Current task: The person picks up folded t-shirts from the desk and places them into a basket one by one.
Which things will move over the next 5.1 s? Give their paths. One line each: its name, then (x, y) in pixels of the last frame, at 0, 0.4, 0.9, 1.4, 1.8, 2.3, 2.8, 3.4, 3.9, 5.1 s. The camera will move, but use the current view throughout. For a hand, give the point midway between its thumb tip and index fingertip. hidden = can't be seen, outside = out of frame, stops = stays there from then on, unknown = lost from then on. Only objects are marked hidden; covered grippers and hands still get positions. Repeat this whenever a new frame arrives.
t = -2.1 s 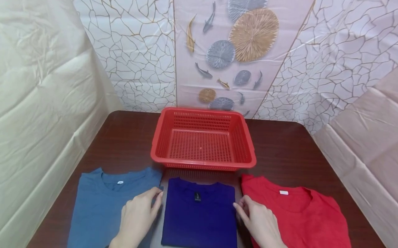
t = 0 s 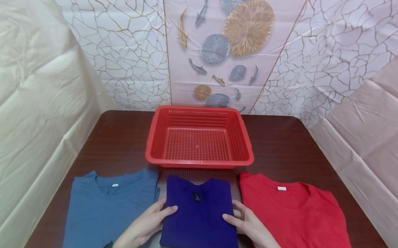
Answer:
folded navy t-shirt: (199, 214) (198, 213) (198, 213) (199, 210) (198, 202) (198, 183) (199, 163) (201, 137) (199, 131) (200, 145)
left hand: (181, 199) (180, 195) (175, 194) (174, 193) (172, 184) (171, 166) (176, 147) (181, 127) (183, 121) (186, 130)
right hand: (232, 207) (228, 203) (226, 202) (227, 201) (229, 193) (231, 178) (230, 158) (229, 136) (224, 130) (220, 140)

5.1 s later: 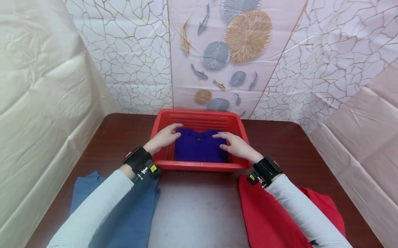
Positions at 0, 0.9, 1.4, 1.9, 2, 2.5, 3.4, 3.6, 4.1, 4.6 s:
folded steel-blue t-shirt: (122, 218) (122, 218) (122, 218) (122, 218) (122, 218) (122, 218) (112, 214) (112, 214) (110, 213) (108, 212)
left hand: (187, 133) (190, 148) (191, 149) (171, 170) (166, 175) (127, 190) (81, 198) (82, 198) (91, 197) (89, 199)
right hand: (220, 143) (218, 151) (201, 158) (173, 184) (170, 189) (166, 196) (155, 194) (156, 193) (146, 192) (142, 193)

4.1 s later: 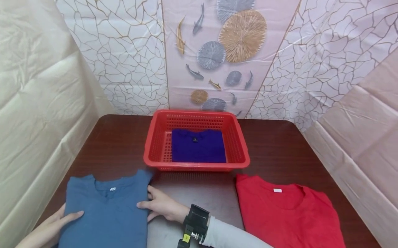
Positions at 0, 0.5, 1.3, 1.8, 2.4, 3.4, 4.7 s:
folded steel-blue t-shirt: (106, 217) (104, 216) (119, 199) (146, 181) (175, 156) (196, 140) (195, 146)
left hand: (86, 201) (83, 203) (90, 182) (118, 162) (152, 139) (177, 126) (187, 156)
right hand: (143, 194) (139, 195) (159, 173) (185, 160) (209, 140) (225, 127) (213, 156)

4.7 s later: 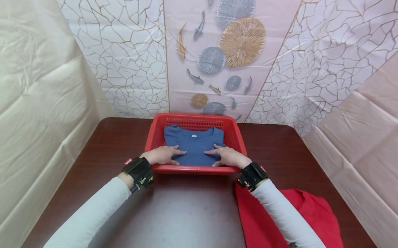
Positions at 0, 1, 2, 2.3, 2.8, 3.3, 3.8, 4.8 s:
folded red t-shirt: (273, 226) (273, 226) (290, 225) (290, 224) (290, 224) (292, 224) (294, 213) (251, 174)
left hand: (187, 159) (232, 179) (240, 204) (248, 202) (252, 196) (261, 196) (263, 183) (215, 148)
right hand: (212, 159) (263, 175) unknown

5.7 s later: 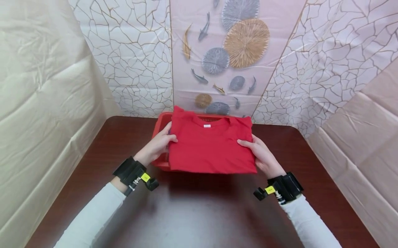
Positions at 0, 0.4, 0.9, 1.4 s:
folded red t-shirt: (212, 144) (204, 140) (203, 143) (202, 146)
left hand: (183, 130) (177, 126) (180, 127) (174, 128)
right hand: (242, 135) (234, 132) (229, 136) (229, 138)

